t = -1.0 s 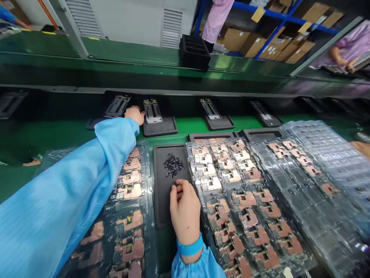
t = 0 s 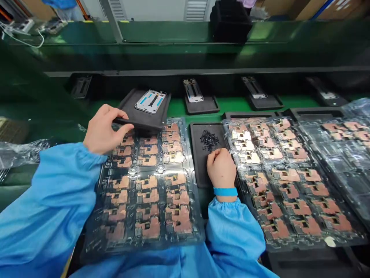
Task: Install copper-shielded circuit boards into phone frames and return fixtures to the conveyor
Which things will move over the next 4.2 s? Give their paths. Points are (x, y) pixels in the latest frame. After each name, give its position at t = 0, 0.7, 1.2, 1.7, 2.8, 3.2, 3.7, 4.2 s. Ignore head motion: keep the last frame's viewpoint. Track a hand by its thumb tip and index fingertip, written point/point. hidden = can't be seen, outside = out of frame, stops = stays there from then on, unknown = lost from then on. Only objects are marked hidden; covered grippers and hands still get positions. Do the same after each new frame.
black foam fixture tray: (145, 110) (179, 173) (177, 167) stops
silver phone frame: (150, 101) (182, 161) stops
copper-shielded circuit board: hidden hidden (145, 231) (141, 207) (141, 211) (143, 208) (143, 208) (141, 213)
small black rubber part: hidden hidden hidden (148, 198) (152, 196) (150, 202) (148, 202) (147, 208)
left hand: (130, 125)/(126, 120) (144, 224)/(150, 210) (138, 231)/(141, 232) (152, 205)/(158, 194) (146, 204)/(154, 195) (148, 206)/(154, 205) (147, 213)/(152, 213) (148, 214)/(151, 218)
right hand: (214, 153)/(213, 155) (195, 184)/(200, 179) (162, 208)/(163, 207) (158, 199)/(153, 202) (158, 196)/(153, 197) (156, 195)/(150, 199) (152, 192)/(151, 203) (148, 198)/(154, 207)

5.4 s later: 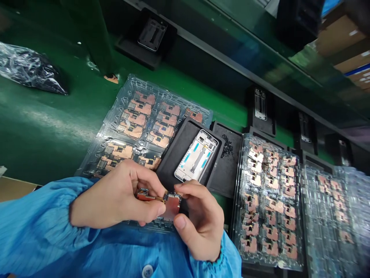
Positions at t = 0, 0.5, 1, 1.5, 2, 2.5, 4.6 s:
silver phone frame: (197, 157) (197, 157) (197, 163) (204, 160) (201, 156) (202, 154) (260, 92)
copper-shielded circuit board: (162, 203) (208, 215) (261, 190) (215, 140) (209, 139) (209, 139) hidden
left hand: (161, 211)/(164, 206) (218, 219)/(188, 196) (207, 158)/(210, 146) (193, 180)/(220, 190) (193, 188)/(222, 196) (193, 189)/(220, 196) (232, 82)/(227, 77)
right hand: (179, 217)/(178, 188) (219, 243)/(215, 204) (281, 200)/(265, 186) (218, 146)/(218, 137) (208, 142)/(205, 136) (208, 140)/(203, 137) (228, 154)/(221, 160)

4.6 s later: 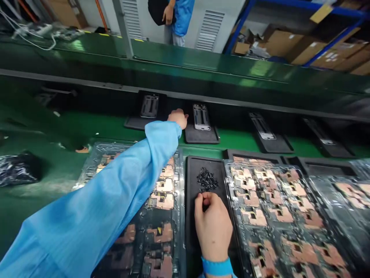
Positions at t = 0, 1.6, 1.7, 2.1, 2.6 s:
black foam fixture tray: (145, 113) hidden (109, 271) stops
silver phone frame: (150, 106) hidden (124, 227) stops
right hand: (203, 193)/(202, 201) (179, 268)/(180, 277) outside outside outside

